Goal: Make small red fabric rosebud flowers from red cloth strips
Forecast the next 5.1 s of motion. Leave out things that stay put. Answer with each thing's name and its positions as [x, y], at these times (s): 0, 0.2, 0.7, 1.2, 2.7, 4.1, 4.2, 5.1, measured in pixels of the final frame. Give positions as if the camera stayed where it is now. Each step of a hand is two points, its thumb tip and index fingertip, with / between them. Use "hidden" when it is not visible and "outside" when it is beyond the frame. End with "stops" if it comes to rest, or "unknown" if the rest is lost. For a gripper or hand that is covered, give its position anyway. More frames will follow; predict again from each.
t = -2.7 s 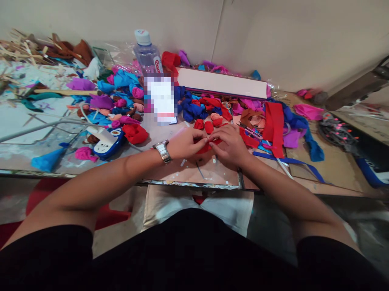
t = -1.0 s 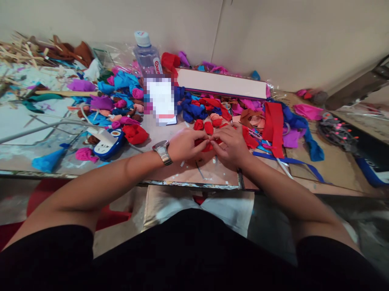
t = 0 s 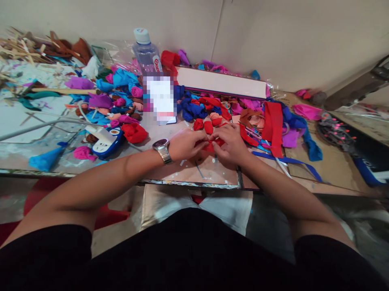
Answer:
red fabric strip: [208, 148] [209, 148] [208, 148] [204, 151] [201, 152] [206, 148] stops
left hand: [206, 144]/[206, 146] [206, 144]/[207, 144] [204, 145]/[203, 148] [206, 146]/[200, 151] [208, 144]/[202, 149] [205, 143]/[207, 146] [205, 142]/[206, 144] [201, 146]/[203, 144]

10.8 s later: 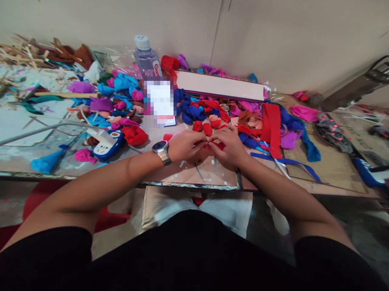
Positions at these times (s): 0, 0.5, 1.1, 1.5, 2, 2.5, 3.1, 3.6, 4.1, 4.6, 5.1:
red fabric strip: [207, 147] [208, 148] [208, 145] [208, 143] [207, 144] [207, 143] [209, 149] [205, 150] [201, 152] [205, 150] [207, 145]
left hand: [205, 143]/[205, 144] [204, 144]/[206, 145] [203, 146]/[207, 143] [197, 142]/[201, 143] [201, 145]/[203, 143] [198, 141]/[199, 139] [205, 147]/[204, 152] [208, 148]/[204, 153] [206, 147]/[207, 151] [209, 146]/[206, 151] [207, 145]/[206, 144]

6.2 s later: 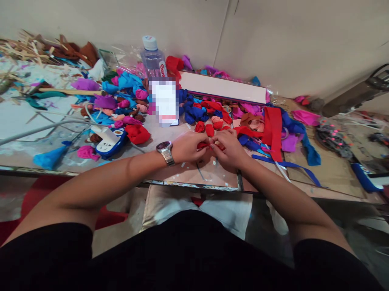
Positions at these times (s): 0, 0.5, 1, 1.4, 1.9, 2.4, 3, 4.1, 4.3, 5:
red fabric strip: [207, 146] [207, 146] [208, 146] [209, 147] [209, 147] [209, 147] [210, 147] [209, 148] [201, 152] [200, 153]
left hand: [206, 148]/[207, 148] [204, 149]/[205, 148] [208, 149]/[209, 149] [208, 147]/[207, 150] [204, 149]/[206, 150] [205, 149]/[206, 150] [209, 147]/[207, 151] [210, 147]/[206, 153] [213, 144]/[208, 151] [214, 145]/[207, 151]

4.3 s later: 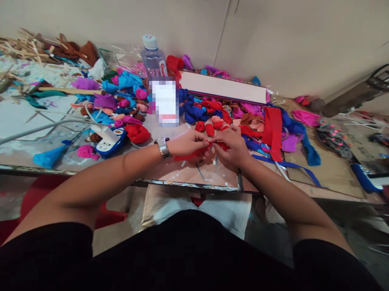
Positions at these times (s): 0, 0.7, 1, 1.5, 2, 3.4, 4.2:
red fabric strip: [201, 152] [200, 153] [204, 151] [209, 146] [199, 154] [218, 145] [219, 145]
left hand: [213, 144]/[208, 151] [214, 144]/[207, 151] [211, 146]/[205, 151] [211, 147]/[206, 152] [215, 147]/[209, 150] [204, 142]/[204, 143] [206, 143]/[205, 144]

